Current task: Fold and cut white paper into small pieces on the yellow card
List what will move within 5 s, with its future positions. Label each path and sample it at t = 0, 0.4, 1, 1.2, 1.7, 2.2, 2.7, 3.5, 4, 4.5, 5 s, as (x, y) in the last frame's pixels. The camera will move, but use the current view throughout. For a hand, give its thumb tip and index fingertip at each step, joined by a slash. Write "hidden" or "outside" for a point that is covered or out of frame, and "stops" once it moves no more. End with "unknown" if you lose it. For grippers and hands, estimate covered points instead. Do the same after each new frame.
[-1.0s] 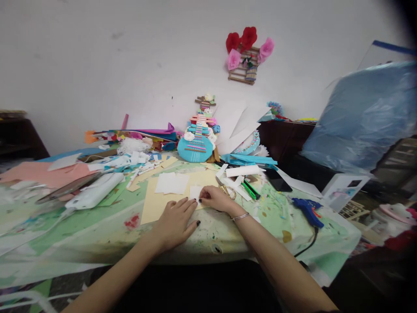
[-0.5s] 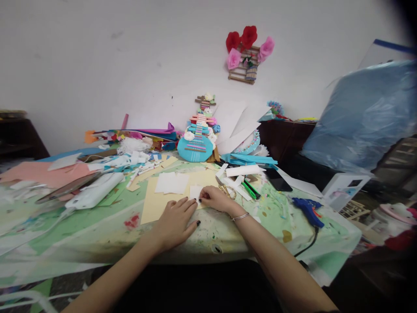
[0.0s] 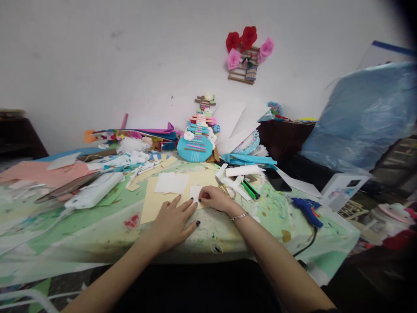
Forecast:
left hand: (197, 222)/(199, 205) (197, 221)/(199, 203) (197, 221)/(200, 204) (198, 221)/(202, 204) (191, 208)/(189, 211) (184, 200)/(192, 200) (183, 190)/(186, 186) (181, 196)/(183, 195) (183, 198)/(186, 201) stops
right hand: (204, 200)/(201, 201) (204, 201)/(201, 201) (205, 200)/(201, 199) (206, 200)/(201, 199) (210, 186)/(205, 187) (203, 186)/(197, 187) (207, 189)/(201, 183) (211, 194)/(203, 192) (211, 195)/(205, 196) stops

